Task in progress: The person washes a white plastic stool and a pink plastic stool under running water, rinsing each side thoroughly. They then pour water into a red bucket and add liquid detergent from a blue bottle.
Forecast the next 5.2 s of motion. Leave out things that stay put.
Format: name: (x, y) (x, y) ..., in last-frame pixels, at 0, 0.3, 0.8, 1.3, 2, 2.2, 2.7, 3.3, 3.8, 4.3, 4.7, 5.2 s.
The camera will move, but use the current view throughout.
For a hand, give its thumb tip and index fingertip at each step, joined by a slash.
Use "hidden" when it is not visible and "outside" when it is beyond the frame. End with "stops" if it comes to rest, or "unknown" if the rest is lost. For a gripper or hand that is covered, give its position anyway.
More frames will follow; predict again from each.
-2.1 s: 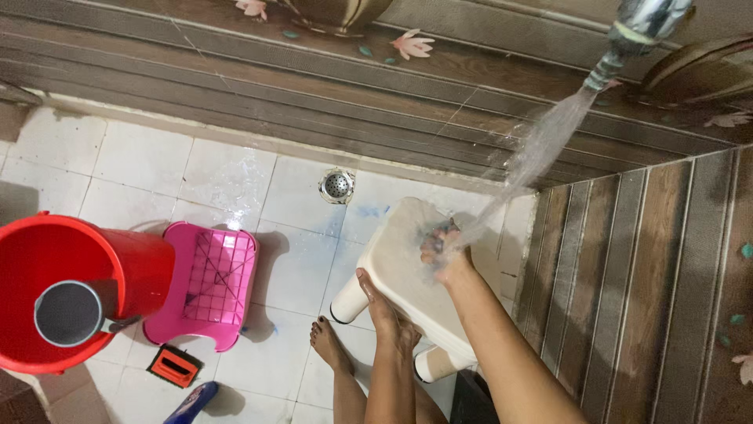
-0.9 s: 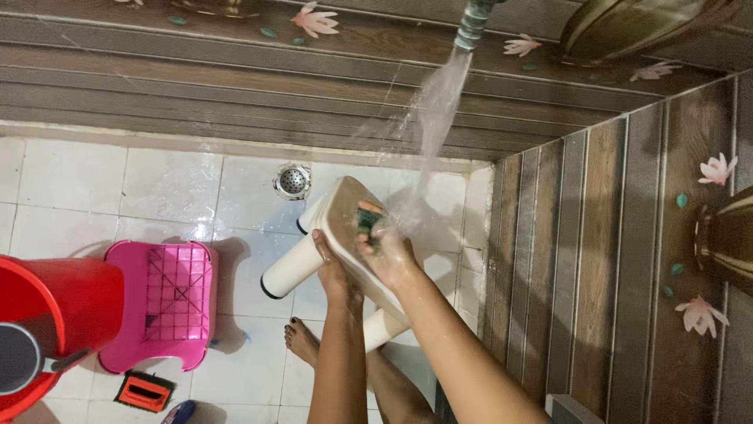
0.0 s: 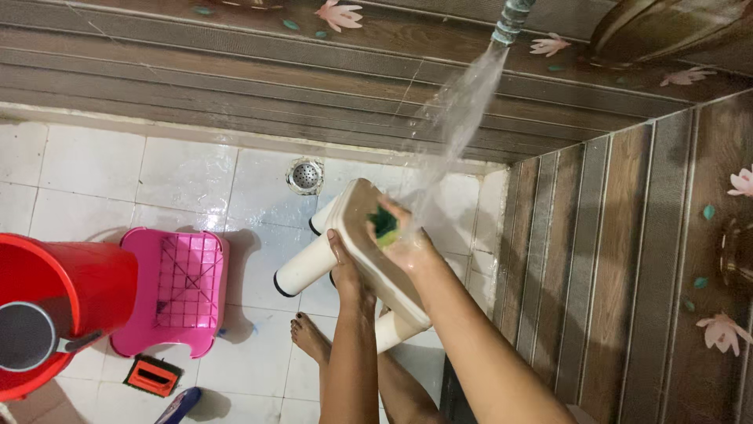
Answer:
white plastic stool: (371, 259) (372, 257) (343, 277) (284, 311) (302, 301) (344, 269) (423, 212) (411, 216) (390, 197) (411, 186) (421, 238) (447, 229)
green and yellow sponge: (384, 226) (395, 206) (380, 207) (315, 270) (221, 361) stops
left hand: (329, 233)/(346, 226) (331, 233)/(346, 222) (291, 263)/(315, 253) (223, 316)/(258, 298) (242, 291)/(270, 271) (285, 248)/(310, 233) (324, 210)/(359, 181) (296, 231)/(332, 201) (319, 205)/(311, 212) (383, 195)/(388, 192) (387, 180)/(365, 188) (370, 188)/(375, 195)
right hand: (384, 199)/(380, 201) (426, 194)/(385, 195) (314, 211)/(330, 222) (245, 227)/(258, 254) (280, 263)/(265, 245) (357, 241)/(338, 210) (374, 197)/(378, 170) (385, 173)/(373, 144) (434, 138)/(435, 171) (404, 158)/(404, 170) (411, 199)/(407, 216) (429, 264)/(435, 251)

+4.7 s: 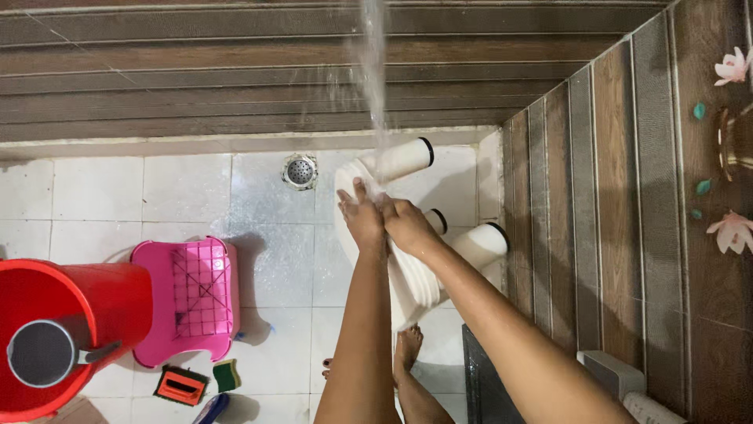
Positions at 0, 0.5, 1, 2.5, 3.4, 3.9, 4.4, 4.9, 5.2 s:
white plastic stool: (400, 236) (423, 224) (388, 239) (387, 237) (375, 193) (310, 180) (373, 188) (328, 226) (332, 226)
left hand: (358, 181)/(340, 191) (344, 190)/(353, 197) (398, 247)/(363, 223) (391, 215)/(371, 196) (279, 229)/(295, 220) (293, 231)/(301, 226) (351, 200)/(355, 191) (339, 238)/(352, 235) (336, 245)/(353, 240)
right hand: (384, 197)/(384, 214) (402, 262)/(410, 247) (381, 225)/(393, 206) (372, 159)/(382, 131) (330, 142)/(328, 110) (358, 183)/(380, 179) (364, 200)/(379, 208) (366, 219)/(371, 170) (366, 185)/(378, 169)

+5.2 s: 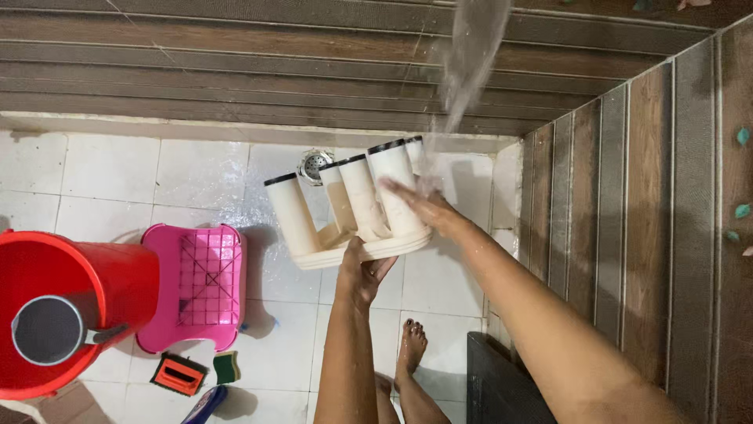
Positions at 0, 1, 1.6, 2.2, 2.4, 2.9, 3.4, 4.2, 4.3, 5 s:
white plastic stool: (356, 218) (415, 219) (390, 200) (406, 224) (407, 226) (478, 218) (416, 178) (415, 199) (403, 193) (418, 219)
left hand: (358, 238)/(373, 235) (366, 177)/(398, 204) (344, 168)/(382, 181) (394, 195)/(397, 215) (390, 201)/(365, 185) (427, 190)/(405, 184) (395, 128)/(407, 140) (393, 146)/(418, 156) (395, 153)/(406, 174) (357, 209)/(340, 218)
right hand: (397, 179)/(407, 166) (408, 194)/(410, 185) (397, 186)/(403, 176) (401, 160)/(422, 163) (431, 152)/(462, 149) (577, 133)/(548, 148) (431, 162)/(428, 147) (418, 196)/(442, 168) (421, 193)/(440, 177) (496, 142)/(481, 146)

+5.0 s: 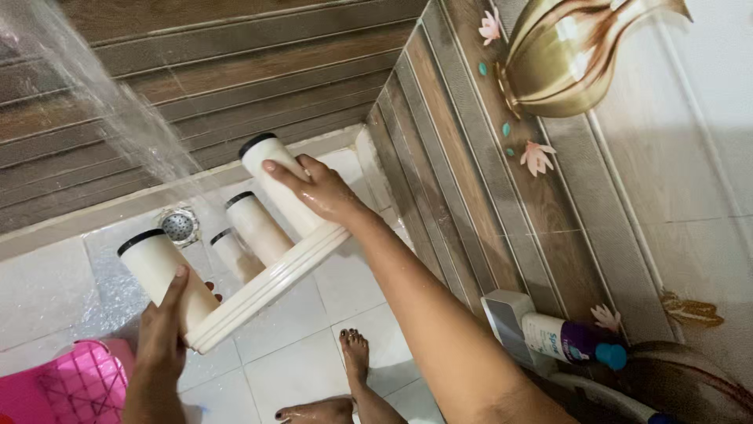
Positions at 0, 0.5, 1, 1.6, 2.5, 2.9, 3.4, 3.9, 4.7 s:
white plastic stool: (253, 259) (261, 198) (236, 213) (227, 233) (227, 235) (152, 253) (210, 212) (248, 205) (263, 225)
left hand: (185, 273)/(189, 285) (231, 189)/(247, 179) (201, 199)/(220, 192) (259, 235)/(251, 215) (100, 278)/(153, 244) (29, 373)/(66, 322) (225, 283)/(248, 279) (211, 234)/(225, 234) (233, 284)/(217, 259)
right hand: (269, 168)/(290, 172) (261, 190)/(268, 204) (188, 180)/(230, 154) (202, 163)/(216, 182) (151, 240)/(124, 213) (226, 194)/(247, 194) (227, 175)/(232, 189) (221, 260)/(222, 250) (197, 166)/(189, 166)

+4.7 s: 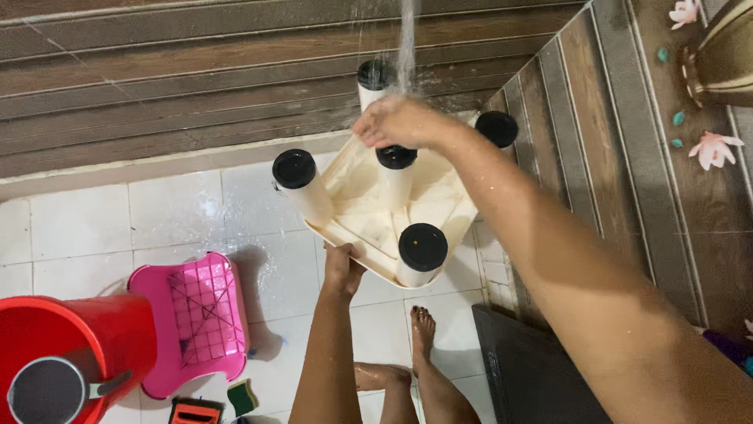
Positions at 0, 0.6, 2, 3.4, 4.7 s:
white plastic stool: (391, 200) (387, 213) (302, 217) (324, 197) (348, 256)
left hand: (355, 253)/(337, 224) (348, 263)/(333, 234) (289, 285)/(265, 261) (320, 262)/(295, 240) (333, 299)/(318, 288)
right hand: (369, 133)/(358, 131) (367, 136)/(356, 126) (376, 158)/(362, 159) (373, 174)/(354, 189) (376, 186)/(359, 192)

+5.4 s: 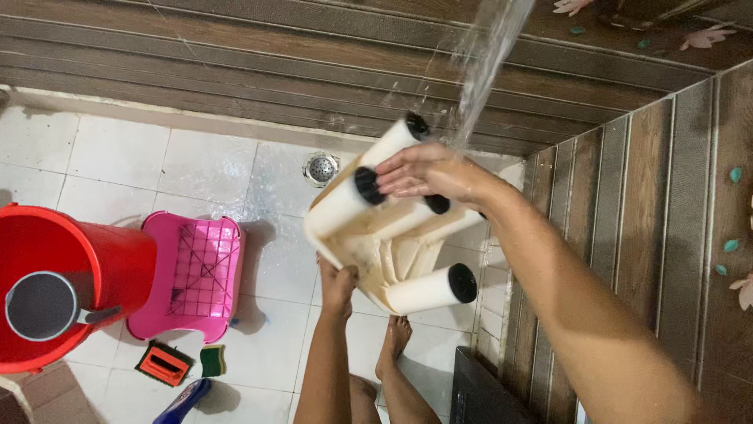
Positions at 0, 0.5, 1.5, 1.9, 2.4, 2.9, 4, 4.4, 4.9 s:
white plastic stool: (382, 230) (391, 228) (418, 259) (392, 251) (383, 251) (381, 243) (356, 234) (351, 225) (370, 223)
left hand: (353, 267)/(338, 239) (384, 239)/(351, 227) (351, 259)/(352, 258) (397, 261)/(383, 245) (394, 266)/(370, 239) (366, 292)/(366, 272) (319, 252)/(321, 248) (316, 262)/(321, 256) (354, 226)/(363, 222)
right hand: (407, 160)/(386, 166) (422, 181)/(413, 175) (473, 180)/(473, 208) (431, 201)/(423, 193) (423, 200)/(391, 180) (422, 206)/(391, 204) (403, 200)/(395, 206) (408, 202)/(389, 210) (405, 194)/(395, 197)

